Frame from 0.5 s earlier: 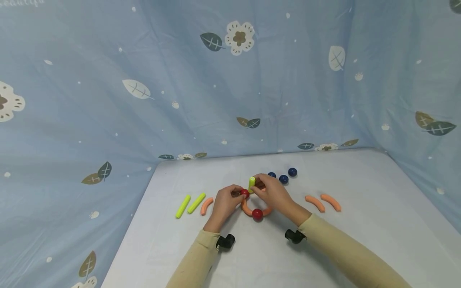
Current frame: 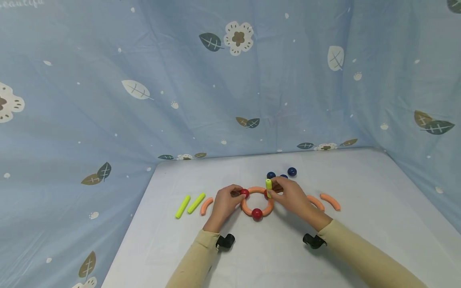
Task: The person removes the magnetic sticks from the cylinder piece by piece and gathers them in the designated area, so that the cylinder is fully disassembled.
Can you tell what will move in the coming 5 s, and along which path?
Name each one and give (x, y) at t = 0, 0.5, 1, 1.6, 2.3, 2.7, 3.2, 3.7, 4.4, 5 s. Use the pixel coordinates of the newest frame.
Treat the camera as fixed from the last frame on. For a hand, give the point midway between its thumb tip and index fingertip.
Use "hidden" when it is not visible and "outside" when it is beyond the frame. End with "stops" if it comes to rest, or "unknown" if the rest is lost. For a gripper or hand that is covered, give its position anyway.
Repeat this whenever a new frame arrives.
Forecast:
neon yellow straight magnetic stick: (269, 186) (286, 182) (308, 185) (336, 190) (345, 196) stops
orange curved magnetic stick: (245, 207) (245, 207) (245, 207) (245, 207) (245, 207) (245, 207) (245, 207) (246, 209) (250, 216) (250, 215)
left hand: (243, 194) (243, 194) (243, 194) (243, 194) (243, 194) (243, 194) (243, 194) (243, 196) (242, 203) (251, 218)
right hand: (267, 190) (285, 186) (308, 186) (337, 192) (345, 198) (346, 198) (338, 194) (313, 198) (281, 209) (262, 218)

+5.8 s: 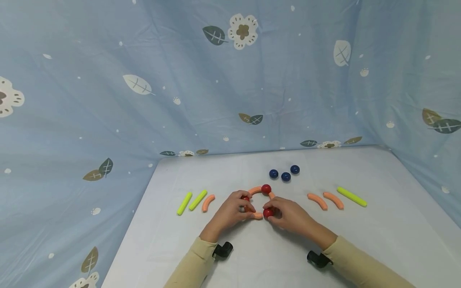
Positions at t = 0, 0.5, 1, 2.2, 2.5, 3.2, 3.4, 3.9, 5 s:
orange curved magnetic stick: (253, 214) (252, 213) (254, 212) (254, 211) (254, 211) (253, 213) (253, 213) (254, 215) (307, 217)
left hand: (254, 218) (254, 217) (256, 216) (246, 199) (246, 201) stops
right hand: (266, 216) (270, 210) (270, 210) (263, 207) (255, 210) (251, 215) (252, 215) (252, 217) (302, 217)

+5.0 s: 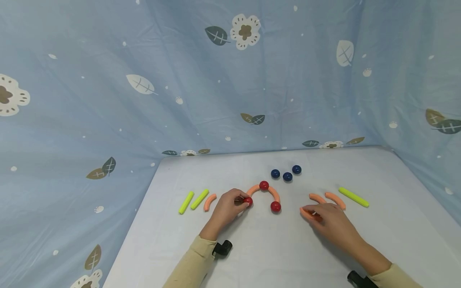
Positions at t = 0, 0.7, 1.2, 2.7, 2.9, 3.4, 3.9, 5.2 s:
red magnetic ball: (248, 202) (248, 202) (248, 201) (250, 206) (251, 210) (260, 216) stops
red magnetic ball: (275, 206) (275, 206) (275, 206) (274, 203) (274, 201) (271, 195) stops
red magnetic ball: (264, 186) (264, 186) (264, 186) (258, 185) (253, 187) (246, 195) stops
orange curved magnetic stick: (308, 217) (327, 218) stops
orange curved magnetic stick: (253, 190) (253, 190) (253, 190) (249, 193) (247, 196) (249, 209) stops
orange curved magnetic stick: (275, 194) (275, 194) (275, 194) (269, 190) (266, 189) (259, 191) stops
left hand: (248, 204) (248, 204) (248, 204) (249, 209) (251, 213) (257, 219) (247, 205) (247, 200)
right hand: (304, 216) (326, 219) (327, 218) (273, 205) (273, 201) (271, 195) (272, 199) (257, 222)

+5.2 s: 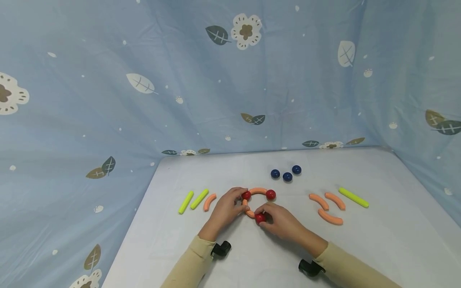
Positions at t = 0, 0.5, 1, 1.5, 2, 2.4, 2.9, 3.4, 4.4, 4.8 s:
red magnetic ball: (260, 218) (281, 210) (287, 190) (283, 186) stops
orange curved magnetic stick: (247, 210) (247, 210) (247, 210) (247, 210) (247, 210) (247, 210) (251, 214) (251, 215) (251, 215) (257, 219)
right hand: (257, 222) (277, 212) (285, 192) (281, 187) (282, 187) (284, 187) (280, 192) (265, 207) (250, 216) (257, 220)

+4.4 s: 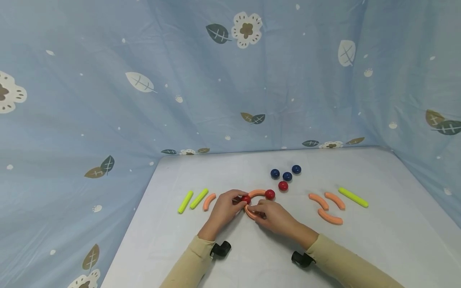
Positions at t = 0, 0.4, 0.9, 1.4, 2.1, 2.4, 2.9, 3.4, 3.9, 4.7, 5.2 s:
red magnetic ball: (270, 194) (270, 194) (270, 194) (270, 194) (270, 198) (268, 200) (264, 205) (264, 205) (264, 204) (269, 194) (264, 180)
red magnetic ball: (246, 200) (246, 200) (246, 200) (247, 200) (246, 203) (243, 205) (238, 204) stops
orange curved magnetic stick: (251, 214) (257, 218) (290, 210) (299, 208) stops
orange curved magnetic stick: (256, 193) (256, 193) (256, 193) (256, 193) (256, 195) (254, 197) (251, 201) stops
right hand: (250, 216) (257, 220) (288, 213) (298, 210) (280, 204) (269, 203) (261, 207) (261, 207) (262, 207) (266, 197) (262, 182)

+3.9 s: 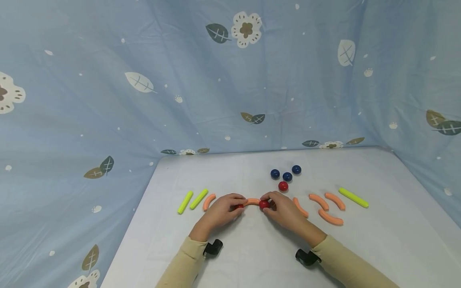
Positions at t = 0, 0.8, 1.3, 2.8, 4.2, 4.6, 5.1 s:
red magnetic ball: (264, 205) (269, 194) (264, 180) stops
orange curved magnetic stick: (251, 202) (252, 201) (251, 202) (252, 203) (260, 204) (273, 206) (281, 211)
right hand: (262, 207) (266, 197) (261, 182) (263, 189) (255, 206) (270, 208) (279, 214)

